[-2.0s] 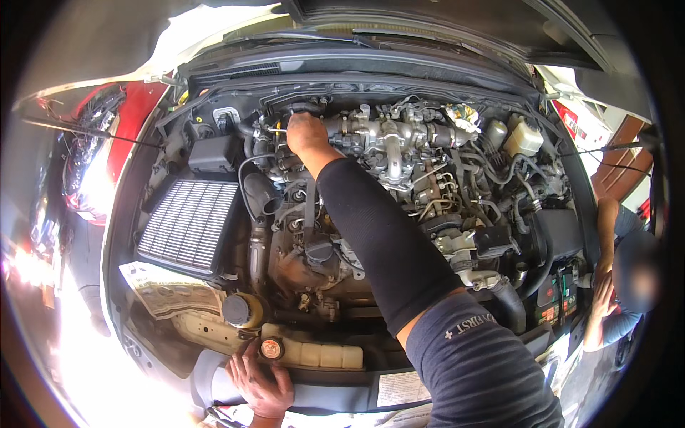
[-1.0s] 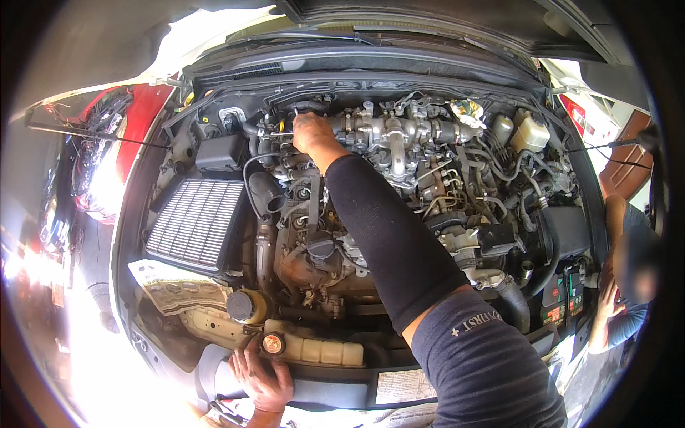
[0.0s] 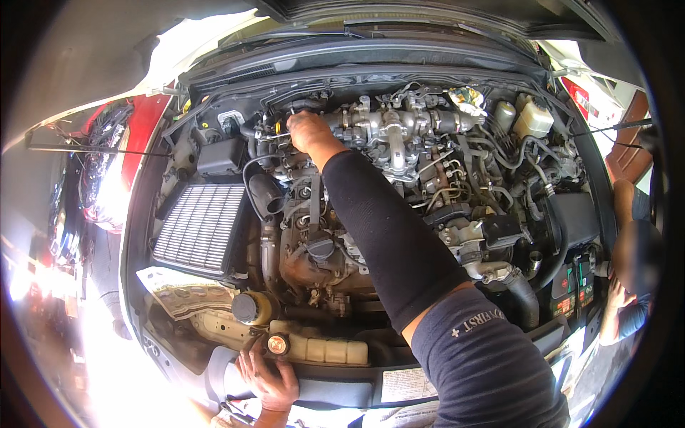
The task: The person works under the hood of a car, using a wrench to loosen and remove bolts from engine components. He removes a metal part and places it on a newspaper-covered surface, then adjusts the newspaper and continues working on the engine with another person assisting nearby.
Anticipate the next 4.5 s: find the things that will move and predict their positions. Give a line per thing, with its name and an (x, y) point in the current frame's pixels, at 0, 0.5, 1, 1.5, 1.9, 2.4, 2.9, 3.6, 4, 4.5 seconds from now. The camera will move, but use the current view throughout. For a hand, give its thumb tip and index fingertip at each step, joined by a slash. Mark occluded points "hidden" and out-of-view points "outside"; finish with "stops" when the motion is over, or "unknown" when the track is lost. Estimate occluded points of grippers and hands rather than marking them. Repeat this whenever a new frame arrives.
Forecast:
chrome socket with extension bar: (280, 136) (274, 135) (276, 132) (276, 129) (356, 202) (571, 334) (544, 381) (511, 321) (511, 319) (517, 321)
left hand: (281, 357)/(262, 338) (282, 356)/(263, 340) (279, 357)/(262, 340) (278, 358)/(261, 339) (281, 355)/(262, 334) (270, 334)/(243, 322) (265, 327)/(242, 309) (288, 183)/(277, 165) (287, 148)/(280, 144) (277, 149)/(276, 145)
right hand: (298, 134)/(293, 130) (293, 127)/(290, 126) (292, 126)/(290, 129) (291, 130)/(292, 131) (369, 217)/(378, 210) (562, 340)/(565, 322) (537, 393)/(538, 387) (509, 331)/(519, 317) (509, 323)/(520, 316) (516, 322)/(523, 324)

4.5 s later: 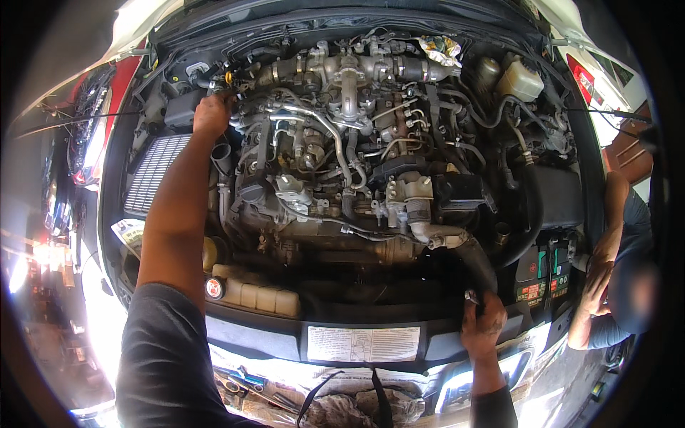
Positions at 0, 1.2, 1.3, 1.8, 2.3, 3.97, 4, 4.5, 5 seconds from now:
chrome socket with extension bar: (472, 297) (472, 296) (472, 296) (463, 289) (462, 276) hidden hidden hidden (374, 392)
long thin metal hand tool: hidden hidden hidden hidden hidden (279, 375) (278, 371) (289, 394) (202, 337)
left hand: (233, 97)/(233, 93) (231, 100)/(231, 95) (231, 99)/(230, 94) (238, 143)/(222, 114) (253, 299)/(235, 272) (256, 374)/(255, 366) (257, 373)/(255, 365) (281, 416)/(281, 407) (222, 362)/(226, 353)
right hand: (470, 299)/(478, 302) (471, 298)/(480, 300) (471, 298)/(479, 304) (464, 293)/(475, 294) (461, 287)/(478, 277) outside/(389, 420) outside/(388, 420) outside/(321, 412) (362, 406)/(368, 409)

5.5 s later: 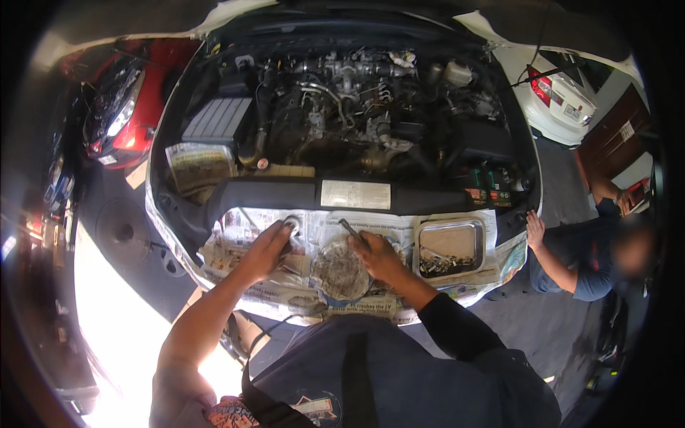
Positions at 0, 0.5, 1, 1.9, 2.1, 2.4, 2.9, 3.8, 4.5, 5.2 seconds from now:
chrome socket with extension bar: (352, 231) (344, 212) (348, 95) (356, 60) (355, 59) (352, 62) hidden hidden hidden hidden
ratchet wrench with black grip: (280, 235) (306, 230) (334, 92) (343, 53) (337, 58) (337, 48) (332, 51) hidden (324, 62) (337, 71)
left hand: (286, 230)/(291, 236) (317, 195)/(323, 219) (336, 92)/(336, 83) (352, 56)/(348, 58) (355, 53)/(347, 56) (346, 52)/(347, 44) (345, 53)/(338, 47) (338, 53)/(318, 56) (331, 65)/(322, 68) (321, 50)/(305, 53)
right hand: (350, 241)/(358, 251) (342, 219)/(353, 225) (347, 101)/(347, 106) (350, 64)/(356, 66) (349, 63)/(356, 65) (348, 66)/(356, 69) (350, 42)/(348, 48) (346, 48)/(345, 48) (341, 43)/(333, 46) (339, 43)/(335, 47)

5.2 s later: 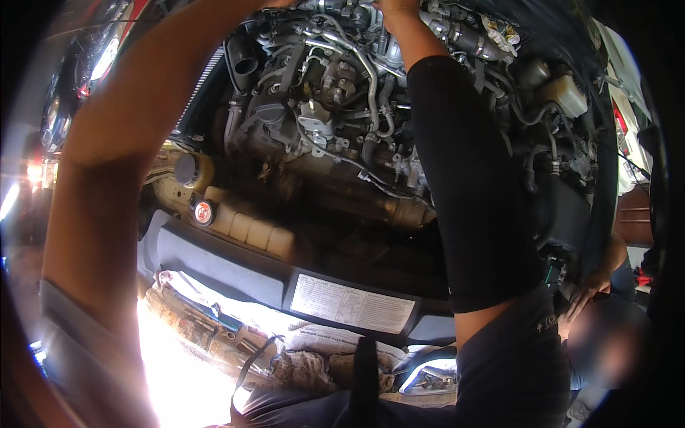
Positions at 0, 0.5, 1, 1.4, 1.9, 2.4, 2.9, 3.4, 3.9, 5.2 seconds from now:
chrome socket with extension bar: hidden hidden hidden hidden hidden (391, 2) (402, 3) outside hidden (433, 9)
ratchet wrench with black grip: (382, 23) (400, 42) (408, 32) (362, 14) (335, 8) (248, 238) stops
left hand: outside (403, 15)/(405, 27) (413, 0)/(408, 7) outside/(403, 1) outside (286, 241)/(268, 229) (286, 243)/(269, 234) stops
right hand: outside outside outside outside outside (384, 2)/outside (391, 1)/outside (387, 2)/outside (394, 1)/outside (434, 9)/(443, 4)

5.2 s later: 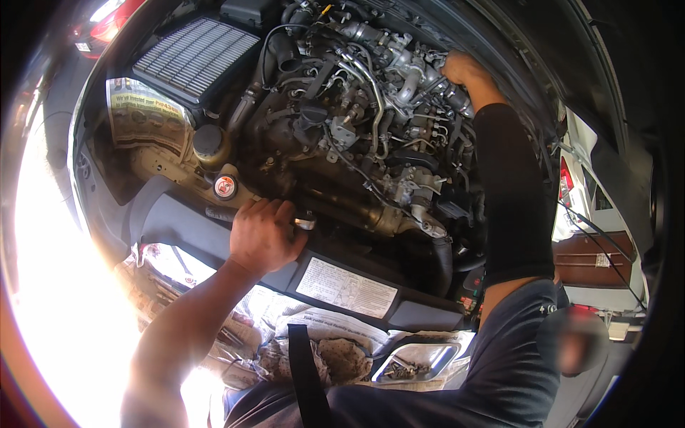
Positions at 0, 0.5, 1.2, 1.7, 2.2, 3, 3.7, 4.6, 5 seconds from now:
chrome socket with extension bar: (442, 70) hidden hidden hidden hidden (470, 80) (416, 90) (410, 94) (403, 90)
right hand: (444, 71)/(450, 68) (450, 75)/(455, 82) (438, 73)/(449, 73) (442, 75)/(448, 66) (444, 76)/(442, 64) (426, 90)/(428, 86) (410, 105)/(420, 98) (405, 104)/(411, 105) (410, 102)/(412, 100)

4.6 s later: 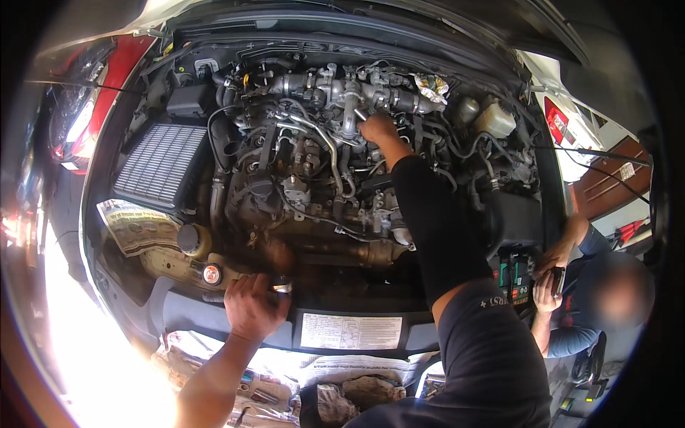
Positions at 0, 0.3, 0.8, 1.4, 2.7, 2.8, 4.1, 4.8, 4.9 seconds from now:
chrome socket with extension bar: (361, 116) (352, 116) (349, 119) (354, 117) (453, 275) (458, 297) (326, 115) stops
small metal bolt: hidden hidden hidden hidden (444, 305) (449, 323) hidden hidden hidden
left hand: (282, 292)/(269, 289) (282, 290)/(269, 283) (281, 291)/(270, 281) (281, 290)/(269, 283) (275, 283)/(260, 267) (276, 281)/(262, 263) (283, 288)/(271, 279) stops
right hand: (360, 128)/(367, 125) (362, 125)/(365, 121) (360, 127)/(361, 125) (356, 127)/(366, 123) (443, 275)/(454, 256) (455, 318)/(465, 298) (338, 115)/(334, 111) (335, 117)/(333, 116) (336, 116)/(334, 117)

